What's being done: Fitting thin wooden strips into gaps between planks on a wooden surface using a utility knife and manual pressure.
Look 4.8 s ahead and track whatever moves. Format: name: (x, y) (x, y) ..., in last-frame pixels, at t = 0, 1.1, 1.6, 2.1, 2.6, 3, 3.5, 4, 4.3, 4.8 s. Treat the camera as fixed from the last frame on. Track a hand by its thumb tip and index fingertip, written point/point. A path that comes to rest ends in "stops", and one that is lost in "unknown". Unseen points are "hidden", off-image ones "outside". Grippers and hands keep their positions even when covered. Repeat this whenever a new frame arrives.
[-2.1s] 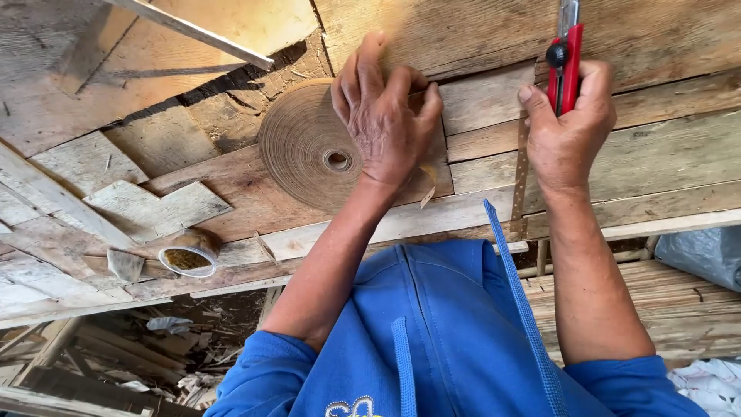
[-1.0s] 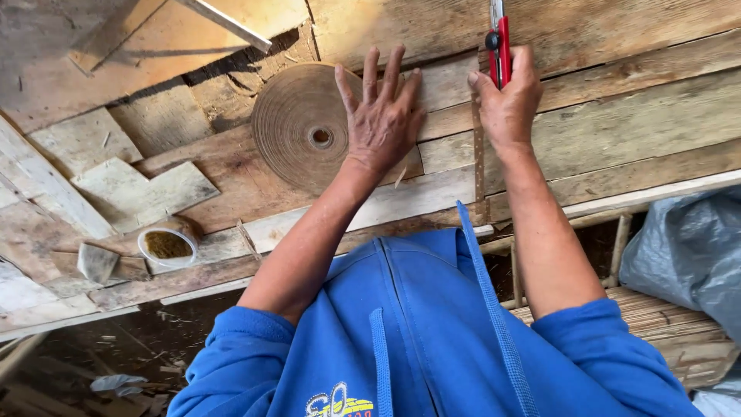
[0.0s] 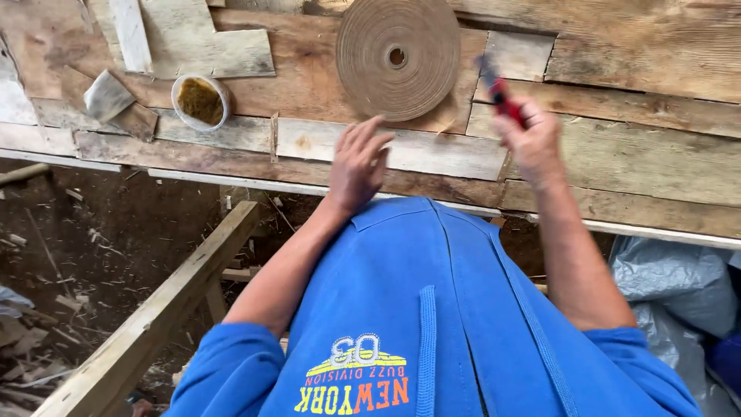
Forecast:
red utility knife: (501, 97) (379, 153) (409, 154) (409, 154) (387, 176) (377, 179) (390, 180) (405, 182) (419, 188) (410, 178)
left hand: (387, 150)/(394, 136) (340, 103)/(328, 75) (388, 146)/(393, 126) (386, 164)/(387, 152) (412, 145)/(408, 145) (377, 148)/(379, 146) (361, 158)/(363, 155) (364, 161)/(365, 163) (364, 158)/(365, 164) (365, 164)/(364, 173)
right hand: (490, 118)/(500, 104) (402, 160)/(406, 142) (454, 129)/(473, 119) (450, 138)/(453, 133) (394, 176)/(396, 168) (388, 176)/(392, 162) (416, 191)/(416, 174) (431, 185)/(432, 182) (432, 191)/(431, 182) (423, 185)/(423, 178)

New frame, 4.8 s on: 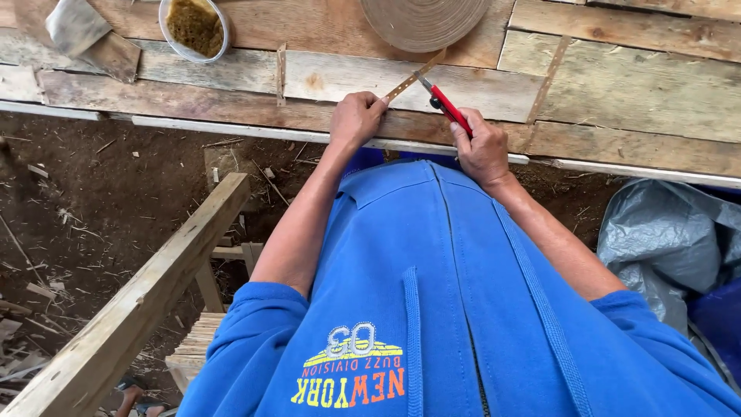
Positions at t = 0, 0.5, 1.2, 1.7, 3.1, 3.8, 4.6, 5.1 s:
red utility knife: (447, 107) (505, 87) (625, 50) (631, 46) (636, 17) stops
left hand: (388, 100)/(385, 113) (390, 130)/(385, 141) (440, 156)/(435, 161) (401, 163)/(396, 157) outside outside outside outside
right hand: (454, 122)/(453, 114) (505, 107)/(506, 94) (611, 72)/(618, 69) (609, 75)/(640, 62) outside outside outside outside

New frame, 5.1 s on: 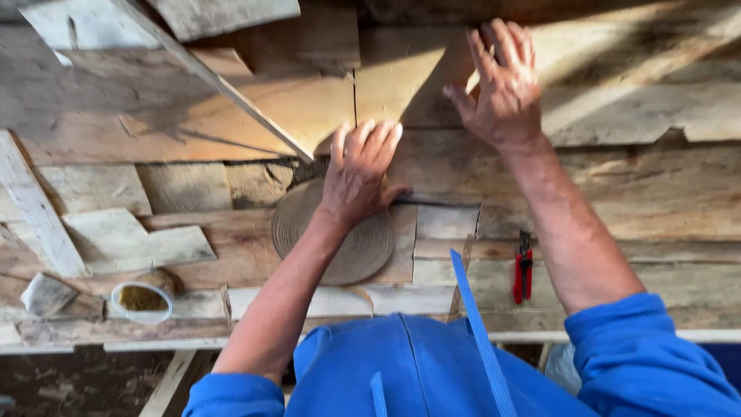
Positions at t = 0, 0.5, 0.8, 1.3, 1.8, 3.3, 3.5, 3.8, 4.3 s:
red utility knife: (522, 271) (522, 271) (522, 271) (522, 271) (522, 271) (522, 271) (522, 271) (526, 265) (537, 261)
large roll of brown paper tape: (333, 231) (333, 231) (333, 231) (333, 231) (332, 227) (309, 268) stops
left hand: (406, 192)/(397, 127) (407, 190)/(394, 126) (407, 191)/(394, 127) (393, 192)/(390, 131) (393, 212)/(365, 158) (336, 292)/(334, 290) (329, 295)/(328, 297) (326, 289)/(323, 291) (320, 326)/(318, 327)

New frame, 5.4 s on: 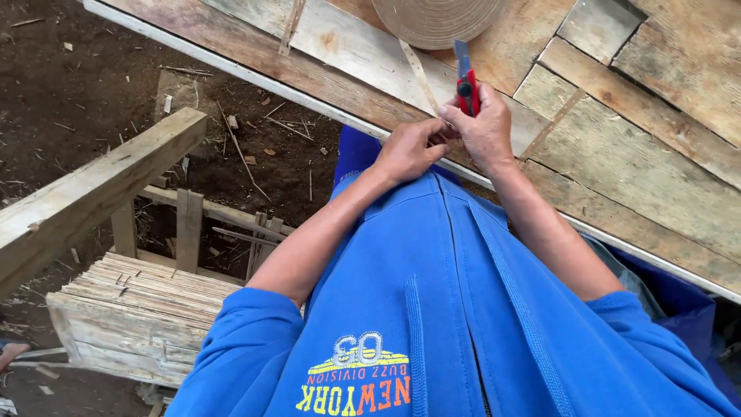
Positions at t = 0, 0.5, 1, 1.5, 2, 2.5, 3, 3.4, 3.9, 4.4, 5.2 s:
red utility knife: (467, 86) (492, 69) (496, 107) (383, 128) (414, 93) (410, 57) (403, 60) (417, 69) (440, 79) (454, 93) (454, 93)
left hand: (449, 150)/(453, 138) (436, 79)/(434, 64) (421, 74)/(429, 51) (394, 58)/(392, 63) (387, 63)/(384, 65) (381, 63)/(386, 46) (373, 70)/(386, 50) (367, 69)/(384, 54) (365, 85)/(358, 60) (366, 85)/(364, 90) (363, 102)/(359, 108)
right hand: (442, 104)/(459, 94) (467, 91)/(480, 72) (470, 128)/(481, 118) (379, 150)/(383, 132) (408, 123)/(408, 102) (433, 75)/(422, 46) (440, 85)/(417, 48) (451, 100)/(428, 59) (452, 99)/(450, 66) (373, 43)/(372, 61) (379, 41)/(369, 45)

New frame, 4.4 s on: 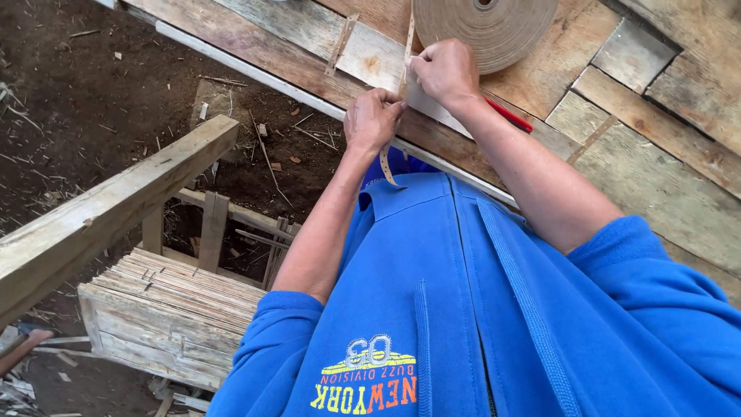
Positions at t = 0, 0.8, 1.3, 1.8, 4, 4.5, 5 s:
red utility knife: (502, 114) (502, 114) (502, 114) (502, 114) (502, 114) (502, 114) (479, 120)
perforated brown tape strip: hidden (374, 160) (356, 157) (265, 8) hidden (658, 149) (676, 155)
left hand: (404, 103)/(401, 107) (400, 119)/(397, 125) (374, 108)/(371, 115) outside outside (574, 179)/(570, 168) (499, 158)/(522, 137)
right hand: (413, 64)/(411, 80) (418, 62)/(408, 65) (399, 77)/(407, 61) outside unknown

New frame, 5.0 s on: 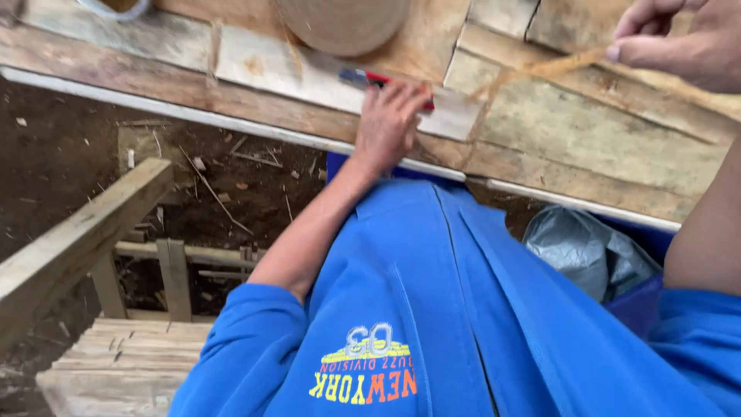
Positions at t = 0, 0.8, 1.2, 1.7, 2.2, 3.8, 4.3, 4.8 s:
red utility knife: (384, 85) (360, 92) (371, 82) stops
perforated brown tape strip: (567, 65) (588, 78) (602, 69) (514, 22) (478, 20) (465, 34) stops
left hand: (415, 118)/(429, 91) (389, 112)/(412, 86) (494, 109)/(499, 90) (461, 100)/(459, 88) (451, 91)/(445, 85) (443, 94)/(430, 94) (441, 98)/(428, 96) (438, 99)/(424, 96)
right hand: (609, 45)/(621, 47) (611, 62)/(624, 67) (620, 63)/(624, 60) unknown

